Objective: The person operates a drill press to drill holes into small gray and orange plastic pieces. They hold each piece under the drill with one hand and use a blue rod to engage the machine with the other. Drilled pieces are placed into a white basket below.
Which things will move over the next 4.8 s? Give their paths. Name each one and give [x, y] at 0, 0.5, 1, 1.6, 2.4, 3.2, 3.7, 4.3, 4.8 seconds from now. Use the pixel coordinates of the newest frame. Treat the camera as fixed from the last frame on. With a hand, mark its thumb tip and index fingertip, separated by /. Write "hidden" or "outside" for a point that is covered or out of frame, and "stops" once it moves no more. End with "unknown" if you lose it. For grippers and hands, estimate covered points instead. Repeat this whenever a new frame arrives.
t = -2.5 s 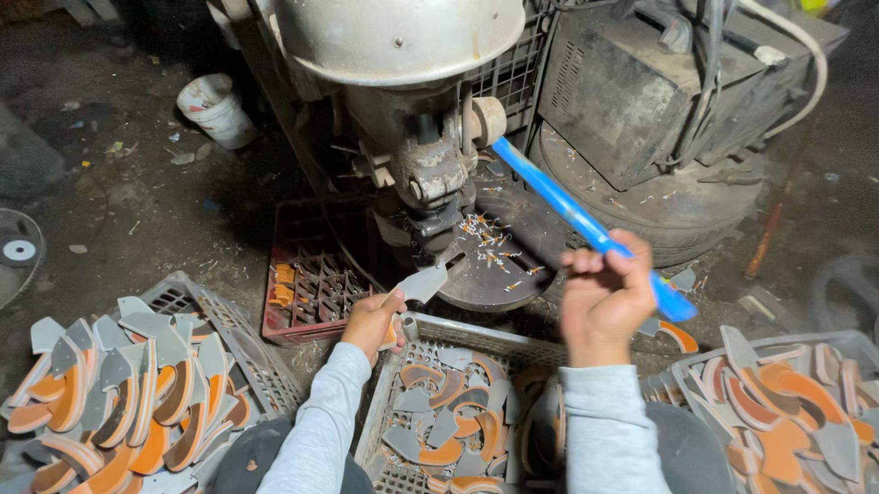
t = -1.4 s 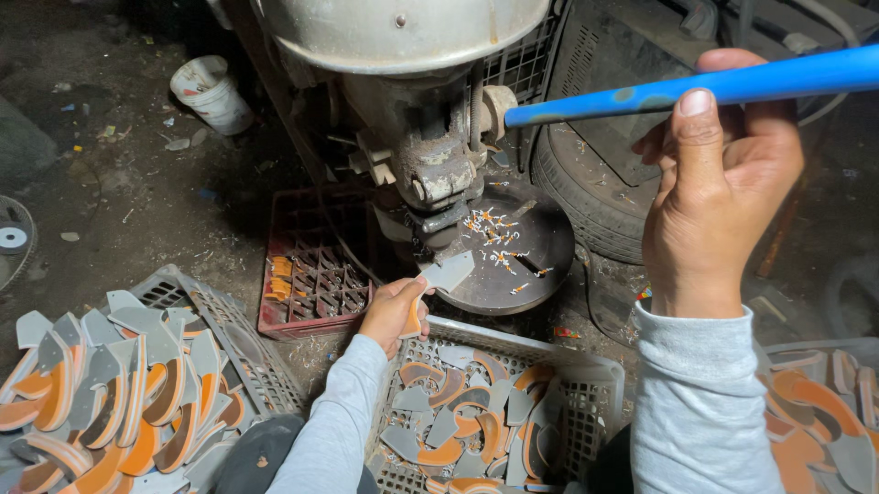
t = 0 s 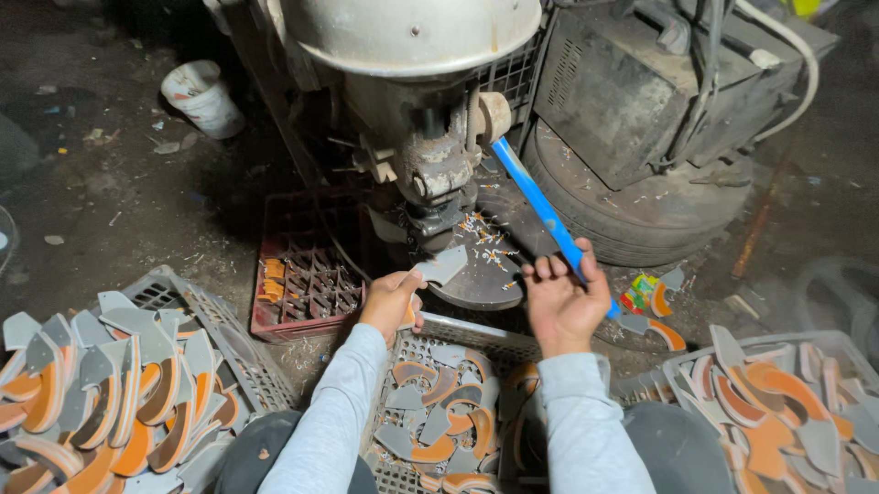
blue lever rod: [555, 226] [710, 81] [674, 70] [679, 124] [574, 230] [646, 43] [641, 43] [644, 42] [710, 54]
gray and orange plastic piece: [426, 277] [430, 276] [421, 273] [421, 271] [423, 272] [424, 279] [284, 344] [97, 442] [97, 442]
left hand: [420, 277]/[428, 290] [420, 275]/[430, 286] [411, 269]/[421, 284] [410, 267]/[420, 282] [413, 260]/[421, 274] [415, 274]/[423, 288] [270, 369]/[274, 351] [471, 464]/[470, 454] [465, 450]/[472, 421]
right hand: [590, 264]/[582, 250] [697, 74]/[676, 71] [688, 53]/[670, 62] [683, 116]/[672, 115] [603, 253]/[603, 235] [663, 6]/[666, 6] [655, 14]/[662, 10] [670, 14]/[678, 30] [664, 62]/[675, 50]

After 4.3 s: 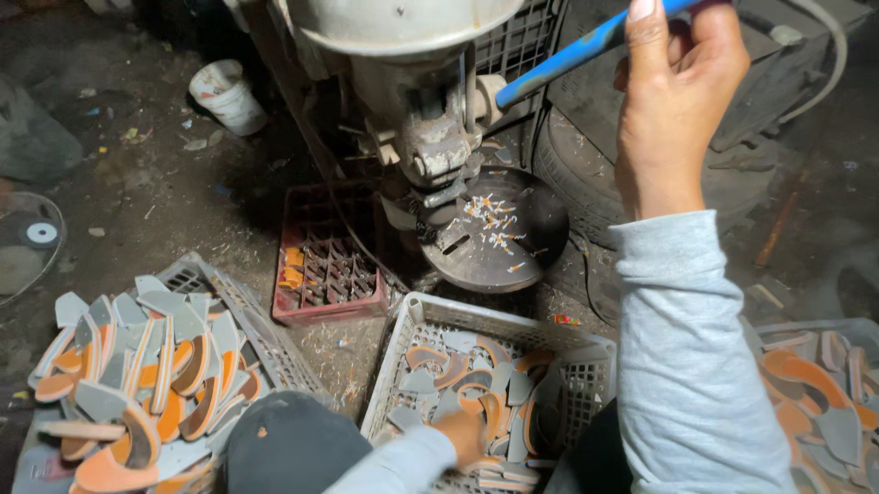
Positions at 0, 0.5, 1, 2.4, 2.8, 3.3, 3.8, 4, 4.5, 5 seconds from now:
blue lever rod: [618, 30] [679, 40] [667, 125] [680, 88] [674, 90] [668, 94] [653, 171] [603, 204] [585, 213] [685, 44]
gray and orange plastic piece: hidden [479, 438] [423, 306] [410, 277] [411, 278] [412, 276] [413, 276] [412, 274] [413, 276] [423, 271]
left hand: [472, 447]/[472, 438] [467, 434]/[475, 407] [421, 300]/[426, 303] [409, 271]/[416, 274] [409, 272]/[416, 275] [409, 272]/[417, 274] [404, 272]/[415, 280] [403, 271]/[416, 284] [406, 270]/[416, 283] [417, 268]/[426, 277]
right hand: [639, 3]/[649, 18] [637, 49]/[649, 37] [639, 121]/[654, 107] [634, 81]/[647, 81] [635, 85]/[649, 82] [636, 89]/[647, 85] [646, 174]/[655, 158] [625, 222]/[630, 202] [608, 237]/[615, 220] [658, 40]/[654, 41]

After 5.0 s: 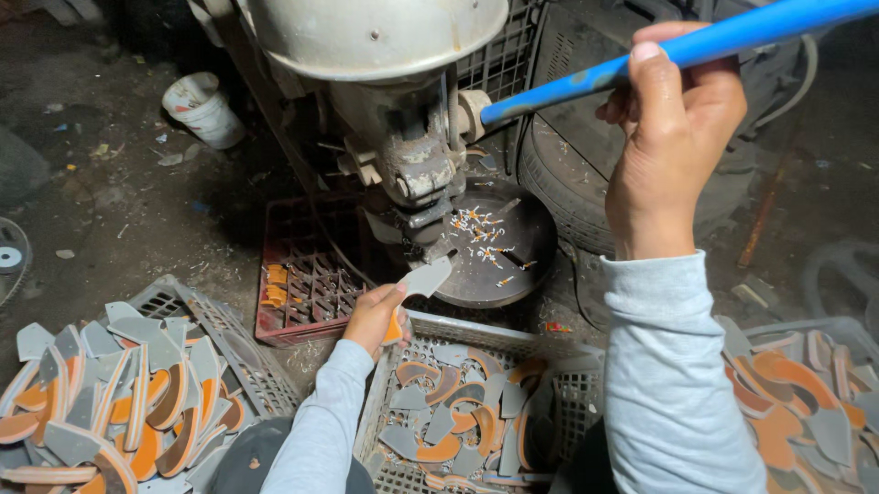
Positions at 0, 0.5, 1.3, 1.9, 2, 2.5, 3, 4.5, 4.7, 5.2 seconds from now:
blue lever rod: [680, 54] [662, 109] [654, 129] [648, 113] [645, 110] [645, 123] [644, 122] [665, 127] [667, 79] [651, 105]
gray and orange plastic piece: [409, 288] [409, 280] [404, 281] [402, 281] [401, 279] [402, 282] [401, 280] [410, 280] [405, 269] [396, 270]
left hand: [402, 286]/[413, 294] [409, 276]/[421, 287] [409, 275]/[421, 289] [410, 276]/[419, 292] [409, 277]/[419, 291] [411, 279]/[423, 292] [410, 277]/[421, 290] [411, 274]/[422, 288] [404, 268]/[414, 282] [402, 267]/[412, 283]
right hand: [651, 50]/[646, 51] [648, 103]/[650, 100] [644, 124]/[647, 114] [646, 109]/[649, 97] [648, 105]/[645, 99] [645, 118]/[646, 108] [652, 116]/[650, 109] [655, 137]/[654, 114] [649, 81]/[647, 70] [637, 109]/[640, 95]

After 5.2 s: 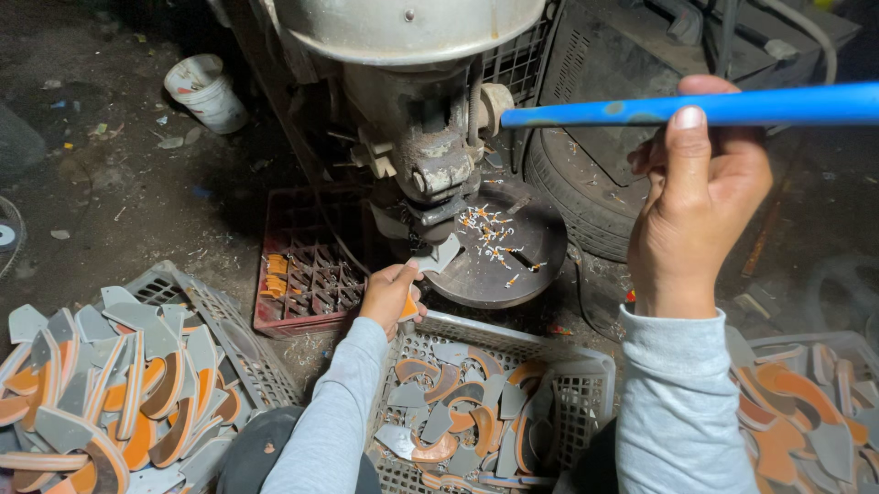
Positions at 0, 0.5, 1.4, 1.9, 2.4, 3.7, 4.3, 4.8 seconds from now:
blue lever rod: [698, 108] [694, 132] [561, 217] [720, 57] [717, 100] [719, 154] [711, 144] [711, 96]
gray and orange plastic piece: [422, 266] [422, 267] [421, 259] [428, 328] [142, 375] [85, 449] stops
gray and dark orange-edged plastic piece: hidden hidden hidden hidden hidden [470, 396] [422, 289] [414, 289]
left hand: [413, 262]/[422, 278] [413, 262]/[422, 278] [417, 262]/[420, 278] [423, 312]/[427, 322] [135, 381]/[124, 379] [466, 402]/[468, 381] [425, 287]/[433, 292] [415, 284]/[424, 285]
right hand: [683, 112]/[685, 97] [686, 132]/[685, 116] [593, 262]/[594, 243] [688, 42]/[682, 49] [708, 93]/[707, 91] [703, 154]/[711, 137] [693, 136]/[697, 124] [709, 86]/[705, 81]

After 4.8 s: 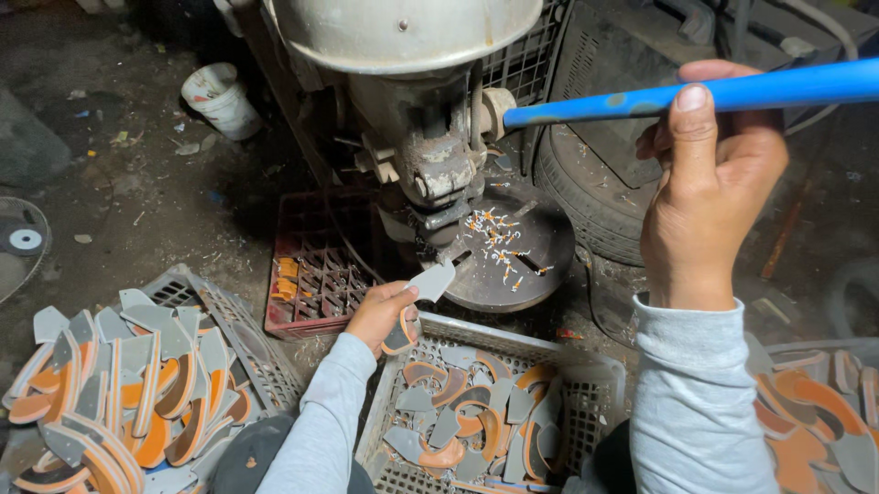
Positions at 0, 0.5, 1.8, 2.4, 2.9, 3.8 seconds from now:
blue lever rod: [698, 97] [689, 112] [650, 211] [571, 228] [705, 144] [698, 135]
gray and dark orange-edged plastic piece: [415, 292] [412, 295] [411, 295] [414, 290] [417, 283] [428, 279]
right hand: [694, 88]/[693, 82] [686, 105]/[688, 98] [667, 230]/[672, 206] [600, 267]/[603, 246] [712, 152]/[707, 139] [702, 137]/[695, 122]

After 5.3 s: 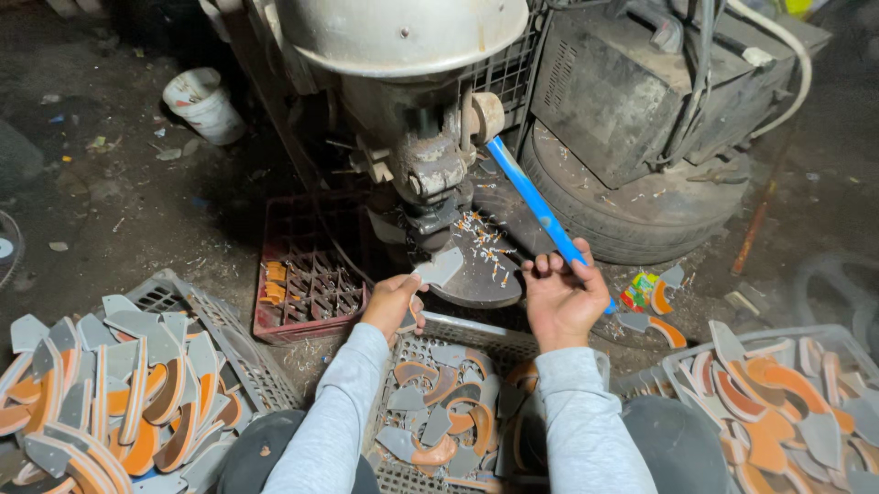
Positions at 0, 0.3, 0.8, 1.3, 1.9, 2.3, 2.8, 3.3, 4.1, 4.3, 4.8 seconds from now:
blue lever rod: [551, 225] [665, 154] [683, 96] [678, 132] [575, 229] [583, 222] [626, 48] [700, 104] [693, 132] [694, 131] [692, 141]
gray and dark orange-edged plastic piece: [422, 279] [419, 277] [414, 267] [416, 269] [418, 268] [417, 268] [417, 346] [145, 354] hidden hidden hidden
left hand: [415, 272]/[426, 285] [415, 272]/[426, 285] [407, 265]/[417, 280] [407, 264]/[417, 279] [410, 263]/[420, 280] [411, 264]/[418, 280] [412, 347]/[410, 353] [194, 356]/[179, 355] [508, 402]/[522, 389] [531, 352]/[527, 339] [520, 439]/[525, 438]
right hand: [580, 262]/[580, 240] [671, 161]/[664, 141] [675, 94]/[665, 86] [678, 128]/[670, 117] [611, 261]/[610, 242] [622, 249]/[616, 232] [666, 2]/[657, 27] [678, 101]/[676, 91] [677, 133]/[680, 111] [679, 135]/[680, 113] [680, 140]/[681, 120]

